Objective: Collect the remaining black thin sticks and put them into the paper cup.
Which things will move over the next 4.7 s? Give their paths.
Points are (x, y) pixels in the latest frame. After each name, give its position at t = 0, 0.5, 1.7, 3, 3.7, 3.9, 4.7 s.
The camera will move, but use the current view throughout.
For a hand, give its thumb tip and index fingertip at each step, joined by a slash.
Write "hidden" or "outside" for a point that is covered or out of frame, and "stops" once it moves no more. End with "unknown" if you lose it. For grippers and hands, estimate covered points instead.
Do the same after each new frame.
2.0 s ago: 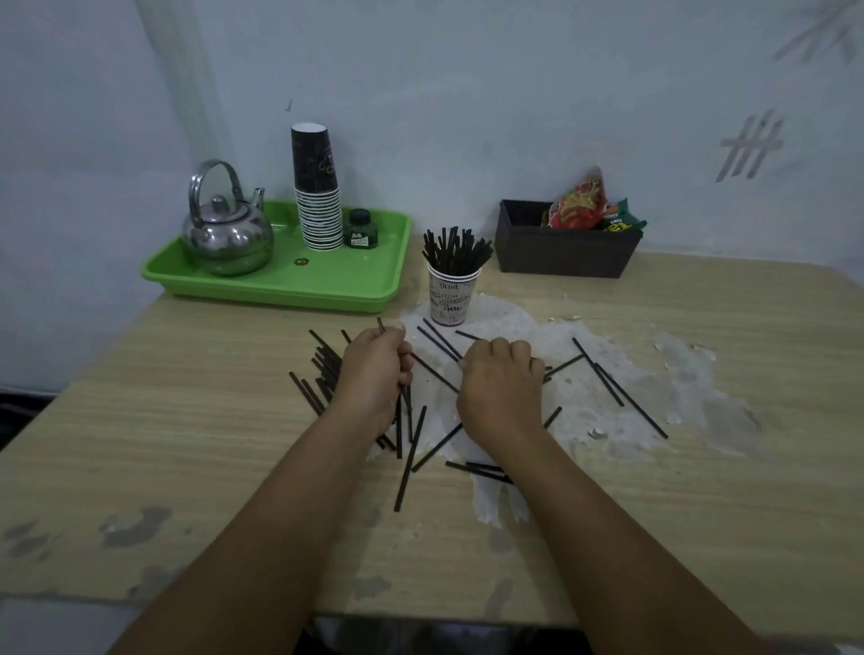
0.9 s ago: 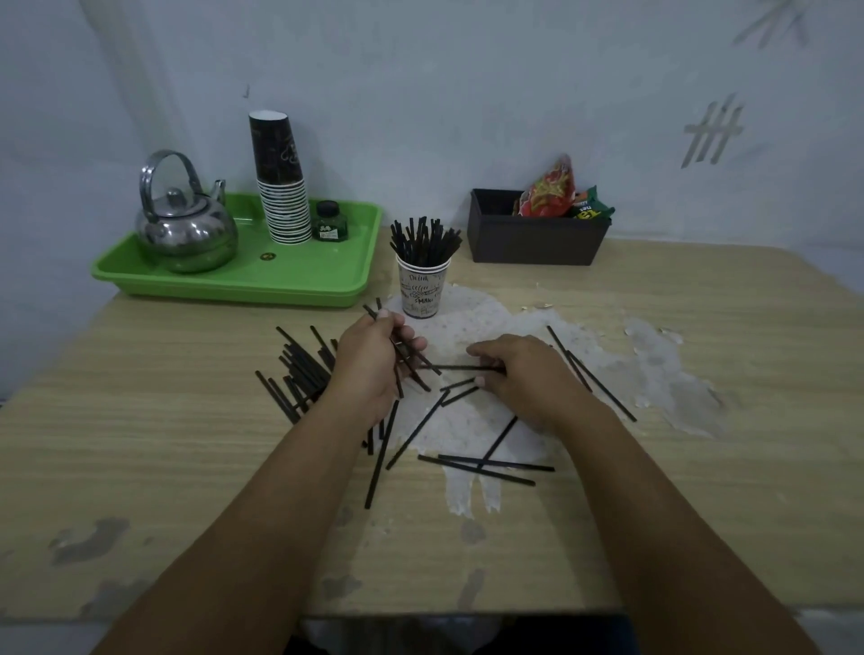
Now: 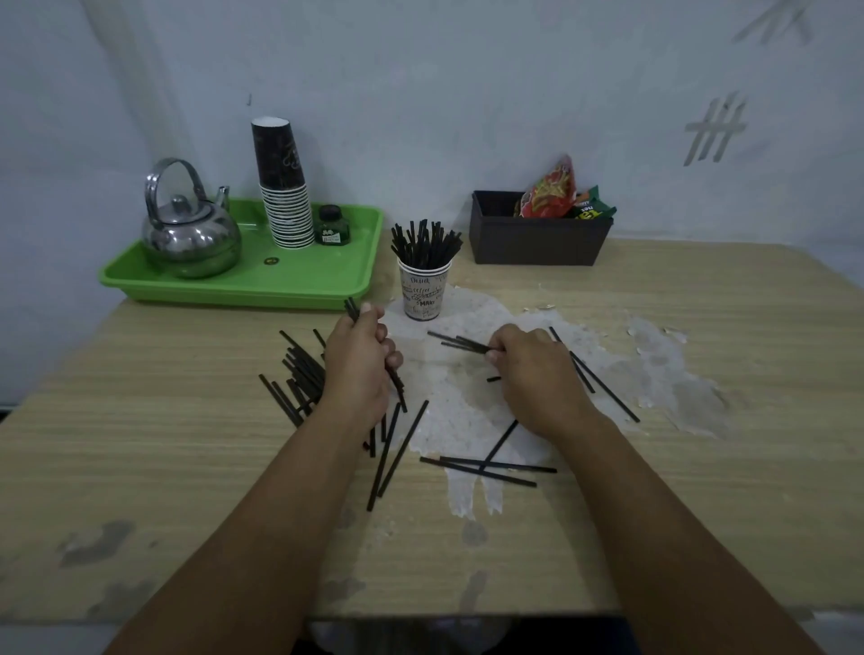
bunch of black sticks: (377, 351) (418, 339) (437, 326) (420, 327) (415, 331) (402, 324) (423, 329)
few thin black sticks: (473, 346) (454, 329) hidden hidden hidden hidden hidden
few thin black sticks: (590, 374) (590, 374) (558, 368) (515, 326) hidden hidden hidden
single black stick: (538, 365) (538, 365) (538, 365) (538, 365) (538, 365) (511, 381) (480, 338)
left hand: (368, 308)/(383, 313) (446, 316)/(448, 318) (448, 305)/(464, 304) (417, 295)/(441, 310) (410, 294)/(432, 312) (389, 289)/(413, 305) (427, 298)/(448, 311)
right hand: (492, 344)/(492, 352) (467, 338)/(471, 319) (582, 378)/(576, 375) (518, 332)/(508, 322) (519, 352)/(513, 341) (533, 372)/(524, 373) (480, 342)/(489, 330)

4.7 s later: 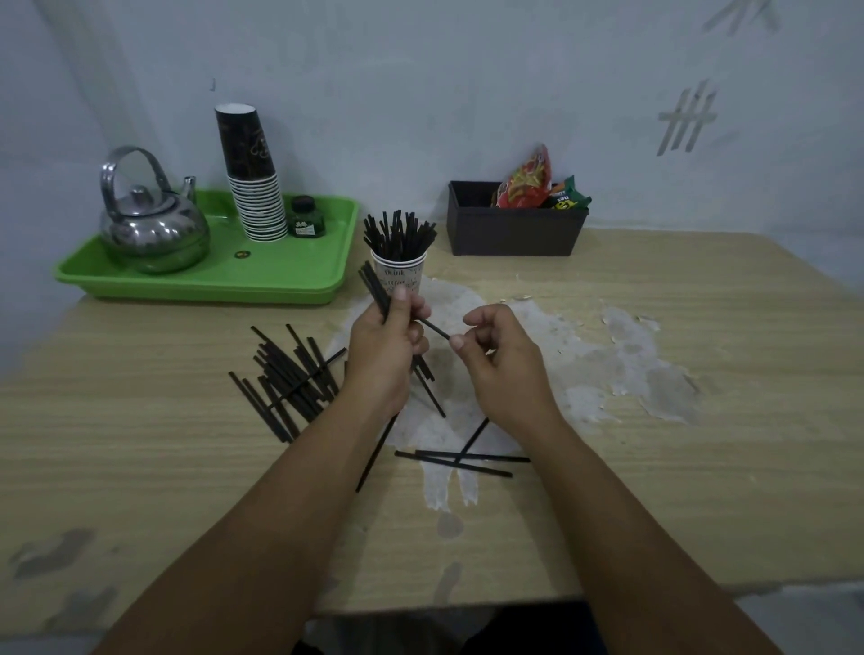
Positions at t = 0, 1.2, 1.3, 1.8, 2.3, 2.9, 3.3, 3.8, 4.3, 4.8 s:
bunch of black sticks: (397, 321) (374, 329) (385, 334) (365, 322) (340, 322) (309, 307) (282, 310) (286, 308) (344, 311) (343, 315)
single black stick: (474, 438) (473, 326) (459, 320) (403, 348) hidden hidden hidden hidden hidden hidden
small bunch of black sticks: (463, 461) (463, 461) (463, 461) (463, 461) (445, 454) (456, 393) (397, 383) (433, 310) (456, 312) (449, 315)
left hand: (401, 289)/(422, 303) (377, 284)/(390, 302) (394, 283)/(405, 304) (361, 287)/(383, 303) (328, 288)/(357, 302) (293, 276)/(322, 287) (264, 280)/(294, 292) (276, 278)/(303, 292) (364, 289)/(373, 305) (352, 288)/(372, 307)
right hand: (455, 334)/(464, 321) (511, 348)/(505, 354) (493, 345)/(493, 345) (460, 376)/(461, 364) (454, 449)/(458, 453) (485, 427)/(457, 385) (379, 396)/(397, 389) (433, 321)/(424, 314) (437, 306)/(430, 308) (445, 328)/(431, 322)

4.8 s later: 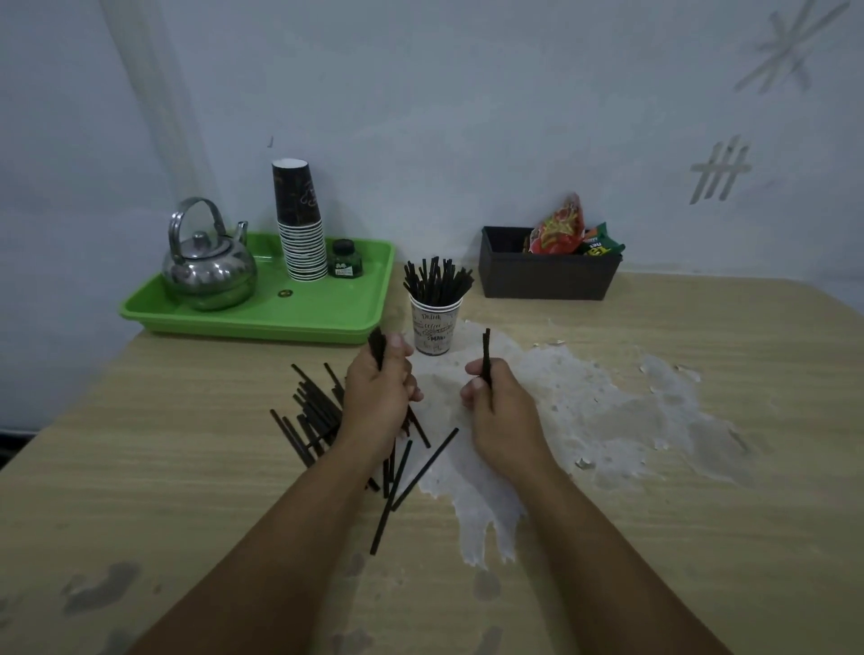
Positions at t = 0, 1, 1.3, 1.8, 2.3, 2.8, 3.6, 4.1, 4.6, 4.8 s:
bunch of black sticks: (383, 359) (402, 237) (416, 267) (420, 271) hidden hidden hidden hidden hidden hidden
small bunch of black sticks: (486, 362) (496, 333) (498, 333) (508, 328) (510, 327) (514, 310) (475, 316) (500, 334) (496, 317) (498, 280)
left hand: (394, 333)/(411, 352) (395, 200)/(418, 223) (424, 243)/(442, 257) (421, 260)/(428, 245) (393, 282)/(395, 263) (397, 291)/(399, 273) (410, 295)/(411, 284) stops
right hand: (482, 375)/(468, 369) (479, 335)/(473, 333) (481, 326)/(473, 330) (505, 335)/(485, 332) (512, 318)/(497, 308) (512, 300)/(498, 308) (477, 319)/(462, 319) (495, 326)/(490, 310) (500, 300)/(488, 295) (504, 268)/(494, 262)

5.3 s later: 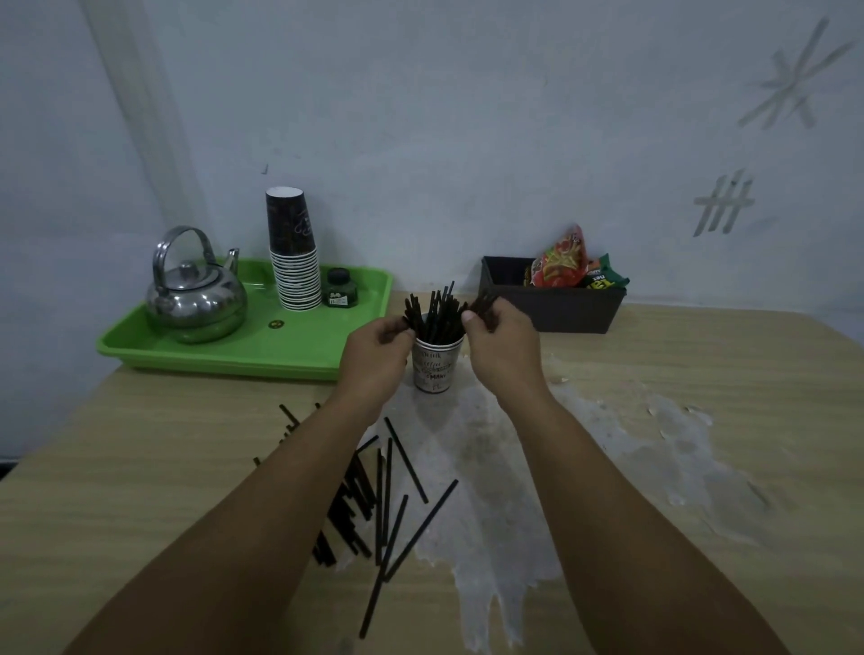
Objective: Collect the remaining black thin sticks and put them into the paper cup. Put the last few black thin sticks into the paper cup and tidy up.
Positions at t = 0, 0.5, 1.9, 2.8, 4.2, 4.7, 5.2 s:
thick bundle of black sticks: (347, 501) (347, 501) (347, 501) (369, 468) (521, 439) (535, 412) (505, 309)
left hand: (410, 331)/(415, 325) (409, 333)/(408, 325) (318, 475)/(314, 426) (325, 461)/(331, 437) (405, 436)/(407, 416) (404, 356)/(403, 348) (422, 325)/(417, 325)
right hand: (470, 307)/(467, 312) (475, 313)/(485, 291) (383, 440)/(415, 462) (398, 463)/(404, 448) (488, 389)/(493, 411) (534, 350)/(517, 385) (524, 263)/(499, 296)

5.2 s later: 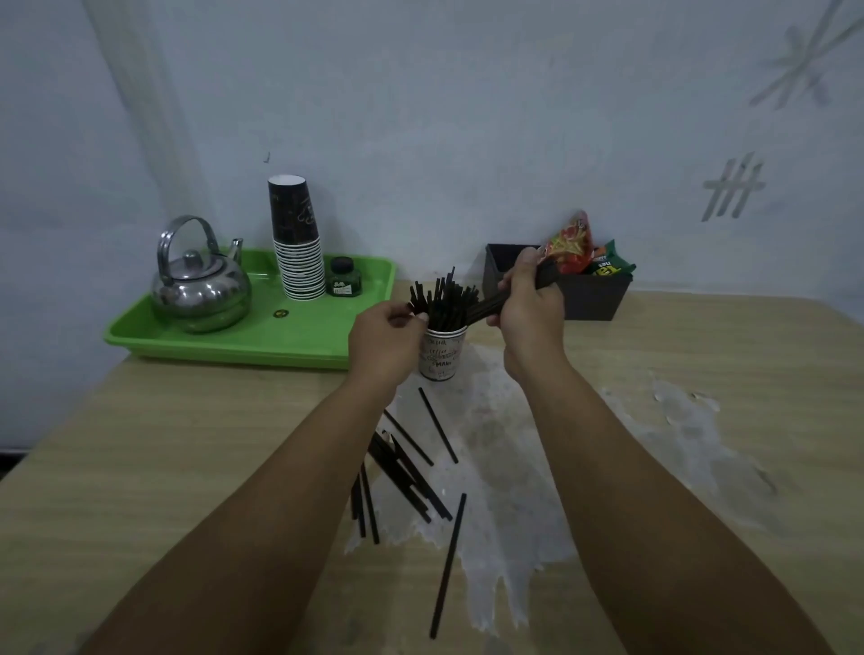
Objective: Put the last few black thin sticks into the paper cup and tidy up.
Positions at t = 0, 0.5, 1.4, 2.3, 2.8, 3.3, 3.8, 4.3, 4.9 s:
thick bundle of black sticks: (510, 293) (481, 296) hidden hidden hidden hidden hidden hidden hidden
handful of black sticks: (408, 475) (408, 475) (408, 475) (408, 475) (408, 475) (395, 447) (414, 444) (428, 438) (458, 412)
slim bunch of black sticks: (365, 504) (365, 504) (365, 504) (365, 504) (365, 504) (365, 504) (355, 487) (358, 460) (356, 389)
left hand: (426, 312)/(421, 312) (422, 316)/(416, 311) (405, 327)/(400, 326) (336, 444)/(344, 433) (357, 450)/(352, 436) (344, 454)/(346, 443) (373, 459)/(343, 469) (340, 463)/(335, 451) (381, 361)/(392, 386)
right hand: (530, 248)/(504, 282) (465, 266)/(468, 283) (497, 317)/(496, 307) (449, 551)/(446, 556) (416, 429)/(454, 437) (412, 443)/(414, 441) (452, 448)/(446, 433) (460, 446)/(461, 426) (462, 411)/(454, 419)

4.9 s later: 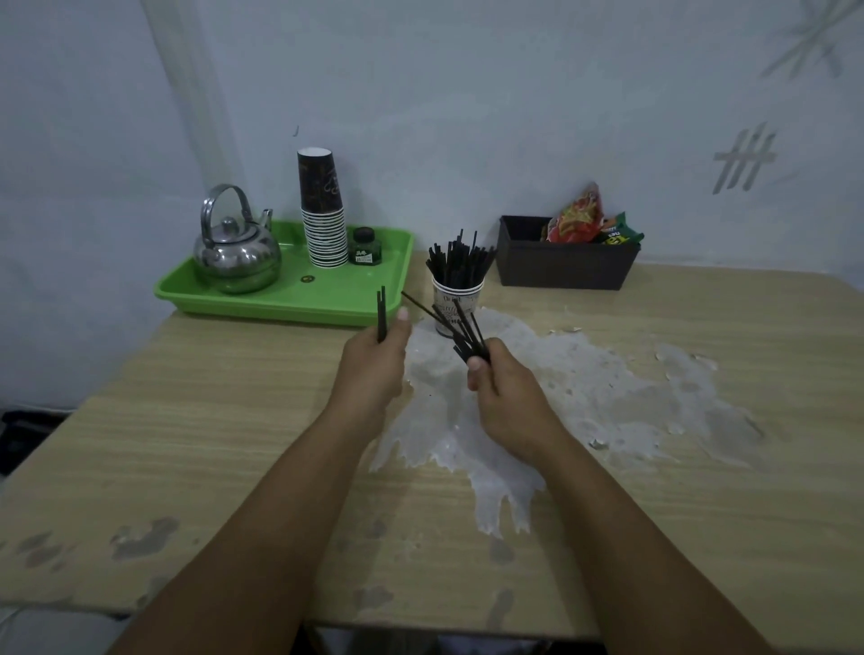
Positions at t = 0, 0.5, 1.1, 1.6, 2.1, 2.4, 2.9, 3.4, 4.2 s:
handful of black sticks: (470, 344) (513, 327) (512, 344) (517, 322) (527, 314) (525, 311) (529, 305) (532, 315) (507, 233)
slim bunch of black sticks: (382, 324) (387, 299) (433, 338) (400, 308) (410, 226) (416, 225) hidden hidden hidden
left hand: (402, 308)/(411, 333) (384, 284)/(407, 304) (448, 336)/(453, 338) (402, 291)/(424, 305) (415, 217)/(442, 227) (422, 219)/(451, 227) (440, 226)/(421, 201) (421, 252)/(427, 236) (430, 275)/(438, 266)
right hand: (473, 354)/(466, 363) (499, 329)/(482, 326) (492, 334)/(487, 344) (499, 312)/(489, 323) (507, 309)/(498, 316) (503, 308)/(496, 314) (511, 294)/(502, 306) (529, 306)/(511, 309) (502, 235)/(492, 224)

